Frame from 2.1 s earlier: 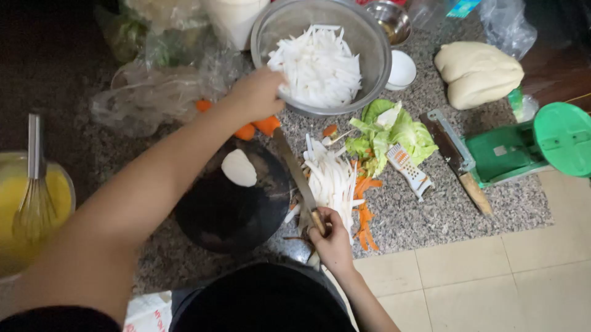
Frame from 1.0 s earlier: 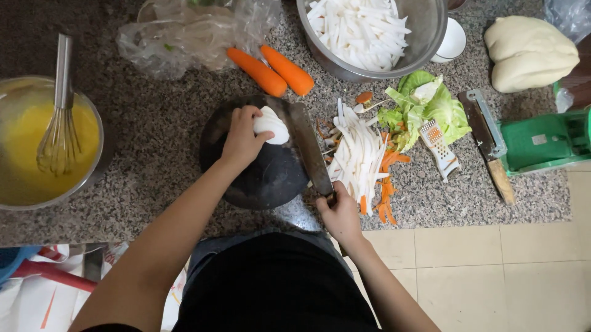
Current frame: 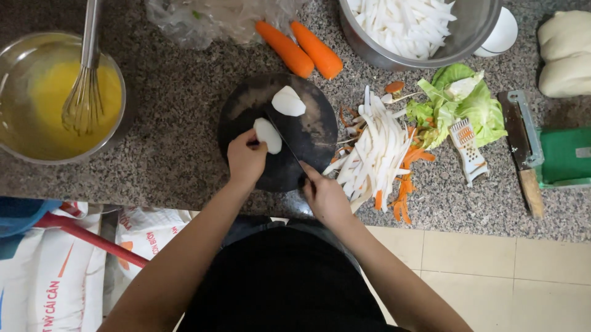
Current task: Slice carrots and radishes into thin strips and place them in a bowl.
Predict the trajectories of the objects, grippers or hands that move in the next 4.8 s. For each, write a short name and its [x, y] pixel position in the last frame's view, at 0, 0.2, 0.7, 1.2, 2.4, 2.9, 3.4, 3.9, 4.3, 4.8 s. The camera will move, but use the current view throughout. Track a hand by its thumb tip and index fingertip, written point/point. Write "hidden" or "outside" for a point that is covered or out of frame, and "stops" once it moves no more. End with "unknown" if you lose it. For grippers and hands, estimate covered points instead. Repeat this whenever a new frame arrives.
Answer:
kitchen knife with wooden handle: [287, 146] [288, 149] [288, 152] [288, 154] [290, 151] [286, 153] [288, 156] [287, 151] [287, 154] [304, 148]
white radish slice: [268, 136] [268, 137] [277, 145] [275, 143] [275, 142] [275, 144] [278, 145] [281, 139] [281, 144] [302, 140]
left hand: [266, 142]/[256, 131] [263, 146]/[254, 131] [270, 143]/[271, 136] [270, 145]/[271, 138] [268, 149]/[269, 142] [271, 151]/[270, 143] [273, 150]/[270, 144] [275, 148]/[271, 144] [274, 148]/[271, 145] [274, 151]/[279, 144]
right hand: [309, 184]/[299, 165] [308, 186]/[299, 166] [307, 190]/[306, 168] [305, 189]/[305, 170] [309, 187]/[311, 175] [301, 188]/[304, 176] [306, 193]/[310, 181] [304, 185]/[306, 175] [304, 192]/[308, 176] [322, 185]/[322, 176]

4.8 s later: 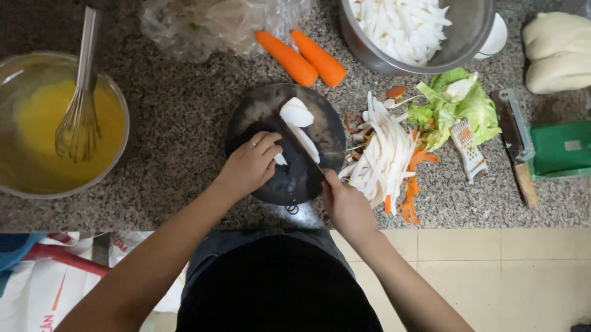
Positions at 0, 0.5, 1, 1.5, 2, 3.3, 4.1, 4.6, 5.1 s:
kitchen knife with wooden handle: [305, 152] [392, 66] [430, 24] [438, 44] [360, 103] [307, 141] [301, 139] [305, 146] [300, 141]
white radish slice: [303, 145] [406, 54] outside hidden hidden hidden hidden hidden hidden
white radish slice: [296, 111] [296, 111] [296, 111] [296, 111] [306, 121] [270, 120] [283, 125] stops
white radish slice: [297, 116] [297, 116] [297, 116] [297, 116] [307, 124] stops
left hand: [275, 157]/[280, 150] [295, 139]/[293, 122] outside [317, 86]/[318, 78] [294, 126]/[300, 118] [282, 125]/[261, 122] [284, 136]/[280, 128] stops
right hand: [325, 189]/[324, 179] [401, 120]/[400, 120] [434, 70]/[430, 66] [431, 98]/[427, 87] [370, 150]/[367, 138] [324, 169]/[321, 163] [317, 170]/[314, 155] [324, 175]/[319, 163] [322, 176]/[317, 164]

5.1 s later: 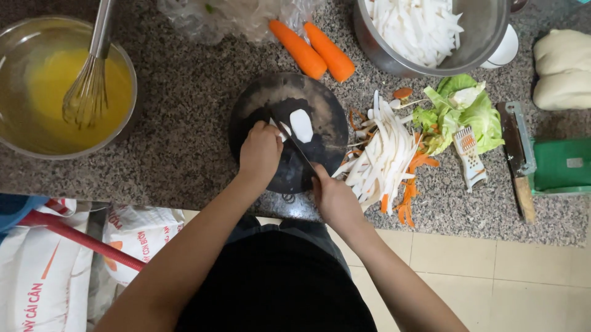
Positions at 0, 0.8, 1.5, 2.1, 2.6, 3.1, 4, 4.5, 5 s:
kitchen knife with wooden handle: [295, 146] [321, 147] [324, 148] [404, 113] [431, 67] [422, 111] [325, 122] [316, 136] [317, 128]
white radish slice: [282, 131] [285, 138] [286, 133] [316, 105] hidden hidden hidden hidden hidden
left hand: [284, 138]/[274, 134] [274, 143]/[282, 131] [279, 159]/[288, 146] [315, 123]/[309, 101] [415, 52]/[421, 36] [360, 65]/[368, 63] [286, 124]/[291, 119] [297, 126]/[297, 120] [297, 133]/[296, 120]
right hand: [315, 182]/[311, 169] [338, 182]/[335, 169] [340, 186]/[335, 171] [401, 156]/[403, 130] [418, 115]/[431, 88] [418, 158]/[431, 140] [335, 167]/[336, 152] [330, 179]/[330, 157] [332, 167]/[334, 152]

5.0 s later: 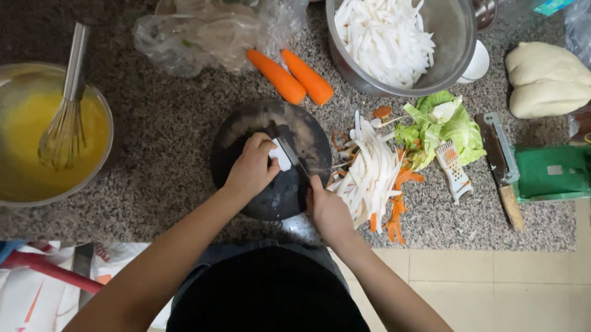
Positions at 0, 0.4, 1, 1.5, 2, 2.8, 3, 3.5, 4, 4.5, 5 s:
kitchen knife with wooden handle: [295, 157] [293, 164] [293, 165] [291, 162] [296, 152] [380, 104] [391, 86] [359, 88] [343, 126] [331, 145] [307, 145]
peeled carrot: [278, 77] [278, 77] [278, 77] [278, 77] [278, 77] [278, 77] [278, 77] [278, 77] [285, 72] [286, 151] [279, 151]
white radish slice: [281, 155] [281, 157] [280, 155] [281, 156] [283, 152] [375, 76] [387, 69] hidden hidden hidden hidden
left hand: [274, 163]/[273, 150] [275, 162]/[273, 149] [276, 160]/[271, 148] [275, 160]/[270, 149] [272, 161]/[273, 143] [398, 39]/[406, 31] [380, 65]/[381, 67] [350, 10]/[360, 14] [291, 82]/[296, 81] [287, 173]/[295, 170] [298, 167]/[260, 135]
right hand: [311, 196]/[313, 180] [311, 202]/[312, 185] [309, 201]/[311, 184] [305, 203]/[308, 183] [314, 191]/[314, 178] [387, 132]/[393, 100] [398, 122]/[406, 87] [379, 138]/[382, 105] [358, 171]/[360, 150] [337, 186]/[337, 175] [316, 183]/[312, 169]

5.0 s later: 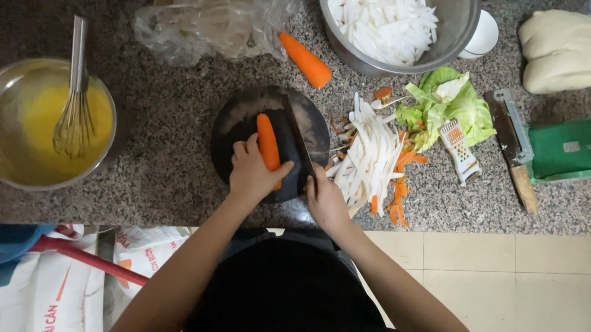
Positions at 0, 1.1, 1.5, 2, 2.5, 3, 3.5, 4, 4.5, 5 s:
kitchen knife with wooden handle: [299, 143] [290, 146] [286, 151] [282, 151] [280, 147] [281, 158] [280, 159] [280, 158] [276, 150] [280, 142]
peeled carrot: [270, 150] [273, 151] [271, 153] [271, 155] [271, 158] [269, 161] [274, 162] [275, 160] stops
left hand: [293, 165]/[255, 135] [275, 155]/[265, 126] [268, 156]/[260, 125] [272, 159]/[259, 124] [273, 159]/[262, 124] [269, 159]/[263, 136] [274, 159]/[263, 127] [277, 159]/[263, 126] [278, 161]/[261, 129] [279, 171]/[264, 136]
right hand: [309, 180]/[306, 166] [302, 182]/[302, 162] [301, 187]/[300, 165] [295, 184]/[300, 166] [293, 180]/[292, 162] [296, 191]/[296, 180] [300, 197]/[295, 178] [301, 195]/[296, 176] [295, 182]/[291, 170] [296, 179]/[296, 165]

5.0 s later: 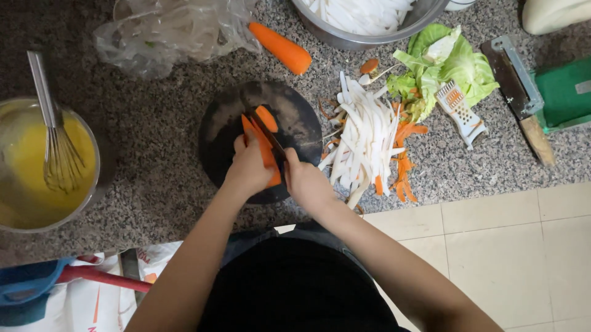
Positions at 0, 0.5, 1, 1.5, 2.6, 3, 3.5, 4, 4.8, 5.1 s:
kitchen knife with wooden handle: [268, 135] [269, 153] [265, 149] [260, 138] [261, 147] [264, 149] [267, 152] [270, 163] [266, 159] [263, 156]
left hand: [271, 166]/[249, 131] [264, 168]/[239, 134] [266, 167]/[247, 136] [267, 165]/[243, 131] [266, 166]/[246, 138] [263, 170]/[245, 145] [271, 179]/[249, 147] [270, 178]/[251, 150] [266, 182]/[254, 159] [265, 181]/[250, 156]
right hand: [290, 170]/[289, 155] [299, 189]/[291, 174] [296, 181]/[289, 167] [285, 168]/[283, 150] [287, 178]/[289, 163] [286, 177]/[292, 167] [298, 193]/[293, 180] [310, 206]/[302, 187] [298, 195]/[297, 177] [288, 185]/[287, 170]

